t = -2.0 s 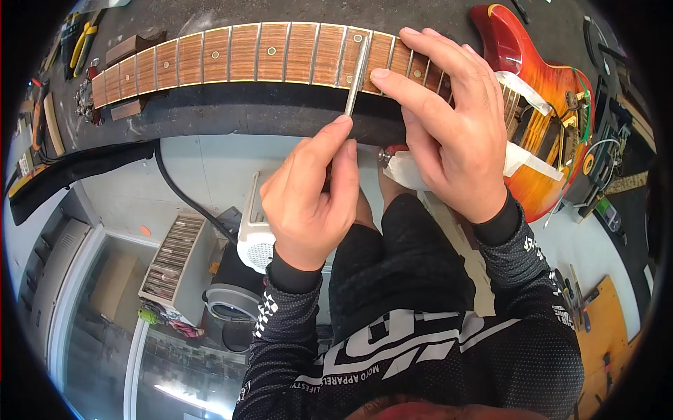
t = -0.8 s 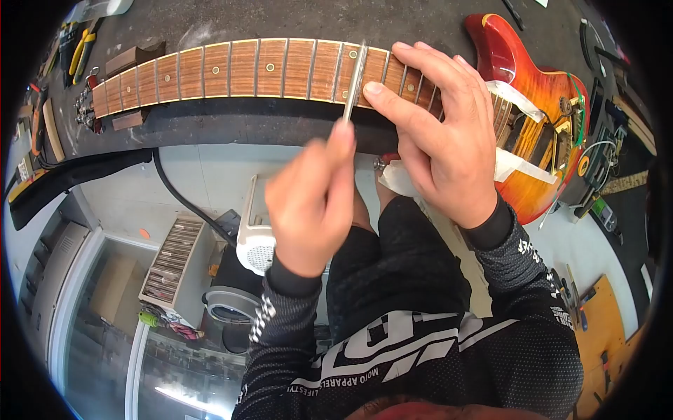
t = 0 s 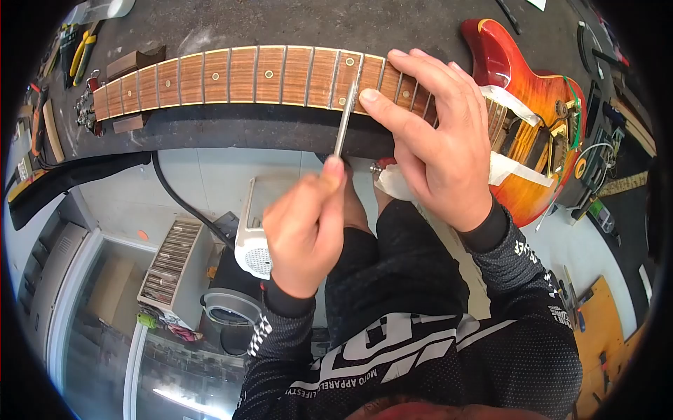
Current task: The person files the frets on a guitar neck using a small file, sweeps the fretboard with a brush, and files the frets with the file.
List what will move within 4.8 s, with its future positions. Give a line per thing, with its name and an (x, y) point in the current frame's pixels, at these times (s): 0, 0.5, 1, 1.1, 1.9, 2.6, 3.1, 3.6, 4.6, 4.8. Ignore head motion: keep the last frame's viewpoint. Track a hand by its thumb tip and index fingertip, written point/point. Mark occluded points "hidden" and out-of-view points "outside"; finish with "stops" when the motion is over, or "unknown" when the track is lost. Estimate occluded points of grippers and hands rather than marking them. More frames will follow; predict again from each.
small metal fret file: (341, 136) (353, 82) (344, 125) (354, 75) (343, 129) (339, 148) (352, 88) (338, 158) (342, 137) (334, 161)
left hand: (337, 166)/(342, 145) (348, 124)/(349, 110) (342, 163)/(343, 145) (346, 139)/(349, 123) (339, 169)/(343, 157) (339, 173)/(341, 159) (351, 128)/(354, 111) (333, 188)/(335, 175) (334, 177)/(338, 160) (330, 191)/(332, 180)

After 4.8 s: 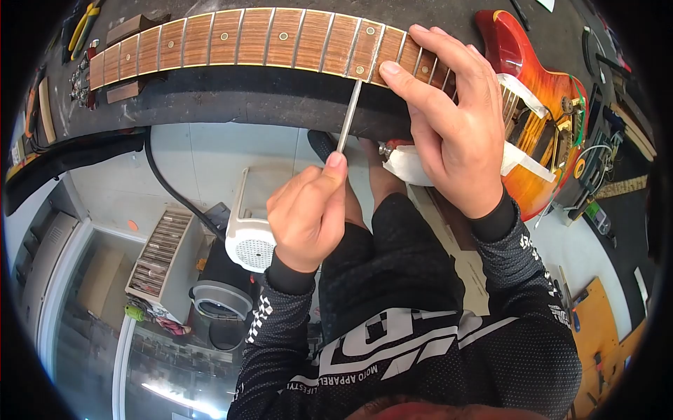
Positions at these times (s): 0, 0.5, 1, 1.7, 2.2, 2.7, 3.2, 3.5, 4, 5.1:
small metal fret file: (343, 138) (348, 134) (257, 149) (386, 91) (367, 106) (377, 64) (361, 127) (359, 132) (377, 65) (376, 71)
left hand: (337, 170)/(341, 156) (336, 169)/(342, 160) (287, 199)/(247, 165) (371, 137)/(378, 100) (352, 153)/(366, 113) (364, 124)/(380, 77) (350, 168)/(361, 134) (352, 159)/(362, 122) (367, 124)/(380, 81) (364, 126)/(377, 82)
right hand: (428, 99)/(388, 69) (426, 100)/(388, 68) (414, 147)/(388, 121) (440, 106)/(430, 74) (439, 111)/(388, 76) (441, 108)/(388, 72) (442, 109)/(389, 71) (442, 108)/(388, 74) (442, 106)/(389, 71) (436, 101)/(391, 68)

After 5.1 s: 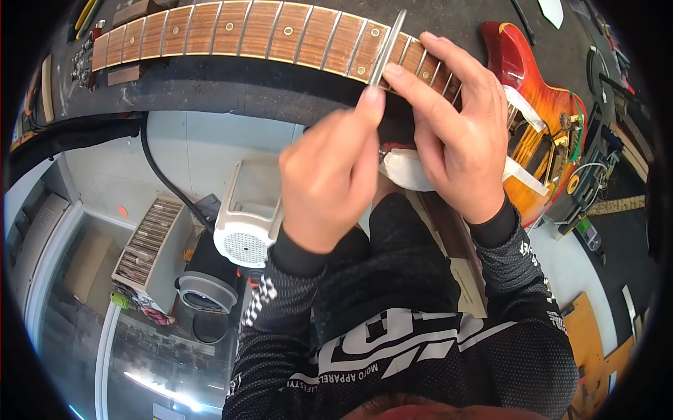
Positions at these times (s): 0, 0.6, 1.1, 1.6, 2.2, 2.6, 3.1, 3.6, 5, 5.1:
small metal fret file: (377, 72) (384, 56) (363, 120) (387, 48) (374, 88) (386, 50) (368, 103) (385, 52) (376, 78) (370, 97)
left hand: (360, 126)/(377, 83) (369, 113)/(385, 72) (349, 162)/(365, 124) (365, 120)/(385, 74) (361, 132)/(382, 86) (369, 114)/(385, 70) (358, 144)/(373, 105) (367, 111)/(385, 73) (358, 139)/(377, 92) (355, 144)/(373, 99)
right hand: (435, 107)/(393, 71) (437, 110)/(393, 68) (435, 111)/(395, 64) (435, 107)/(395, 60) (423, 110)/(398, 61) (426, 111)/(398, 59) (424, 113)/(397, 61) (425, 110)/(397, 56) stops

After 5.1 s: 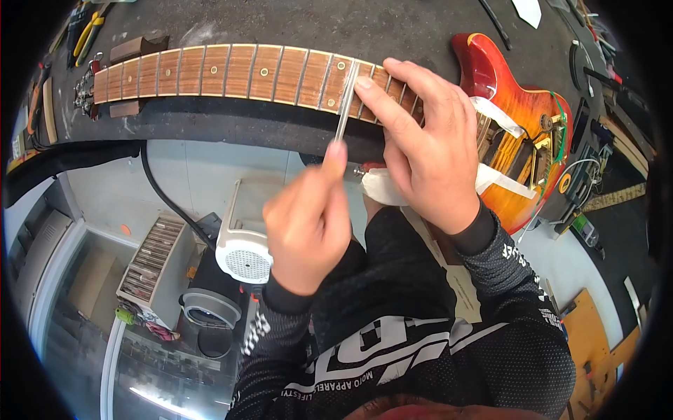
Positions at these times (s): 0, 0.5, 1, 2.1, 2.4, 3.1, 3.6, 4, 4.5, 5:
small metal fret file: (342, 125) (350, 93) (338, 141) (351, 83) (351, 85) (344, 116) (236, 245) (228, 312) (202, 314) (179, 303)
left hand: (332, 168)/(343, 127) (333, 157)/(346, 114) (328, 175)/(340, 137) (335, 152)/(348, 111) (333, 157)/(346, 115) (328, 175)/(340, 148) (249, 281)/(245, 267) (236, 327)/(230, 312) (211, 325)/(207, 311) (187, 328)/(192, 307)

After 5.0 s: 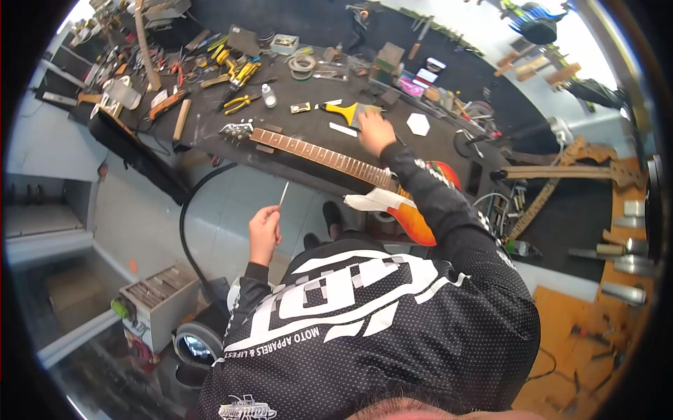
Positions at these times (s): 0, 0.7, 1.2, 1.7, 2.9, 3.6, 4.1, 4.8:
small metal fret file: (282, 201) (267, 185) (273, 212) (287, 148) (310, 166) (301, 173) (294, 170) (312, 164)
yellow-handled paintbrush: (350, 112) (346, 115) (349, 117) (375, 128) (351, 124) (340, 146) (352, 139) (362, 135)
left hand: (276, 214)/(280, 211) (265, 194)/(269, 192) (272, 219)/(274, 216) (285, 159)/(287, 156) (304, 176)/(308, 173) (296, 176)/(302, 174) (290, 181)/(296, 178) (304, 174)/(310, 169)
right hand: (361, 135)/(361, 123) (348, 112)/(347, 109) (352, 122)/(353, 112) (374, 131)/(378, 128) (350, 128)/(349, 122) (347, 148)/(344, 139) (359, 140)/(354, 135) (374, 131)/(369, 127)

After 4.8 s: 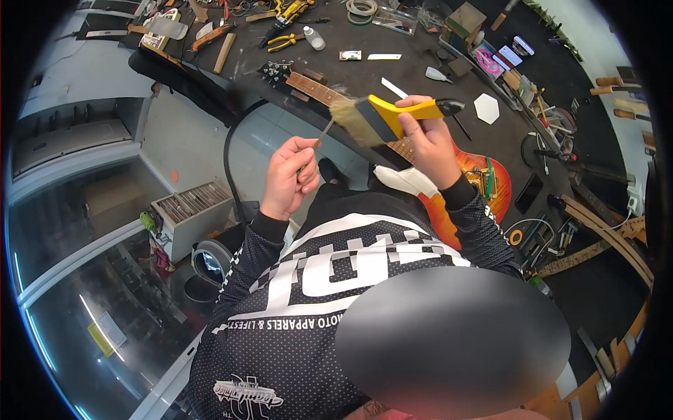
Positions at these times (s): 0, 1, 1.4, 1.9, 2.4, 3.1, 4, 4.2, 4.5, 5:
small metal fret file: (321, 138) (321, 142) (321, 147) (324, 142) (309, 126) (280, 140) (266, 160) (265, 169) (256, 177) (248, 161)
yellow-handled paintbrush: (387, 117) (375, 121) (390, 114) (401, 120) (406, 101) (351, 157) (384, 101) (384, 92) (340, 102) (302, 82)
left hand: (307, 147)/(317, 143) (313, 147)/(312, 149) (309, 151)/(308, 151) (314, 150)/(314, 150) (306, 137)/(304, 140) (275, 149)/(275, 149) (262, 170)/(268, 170) (261, 179)/(266, 179) (252, 187)/(258, 186) (242, 171)/(248, 170)
right hand: (405, 115)/(403, 106) (388, 124)/(386, 114) (406, 115)/(402, 107) (423, 109)/(414, 105) (416, 94)/(411, 91) (354, 159)/(363, 148) (387, 96)/(391, 93) (384, 83)/(390, 80) (336, 95)/(339, 89) (301, 87)/(305, 77)

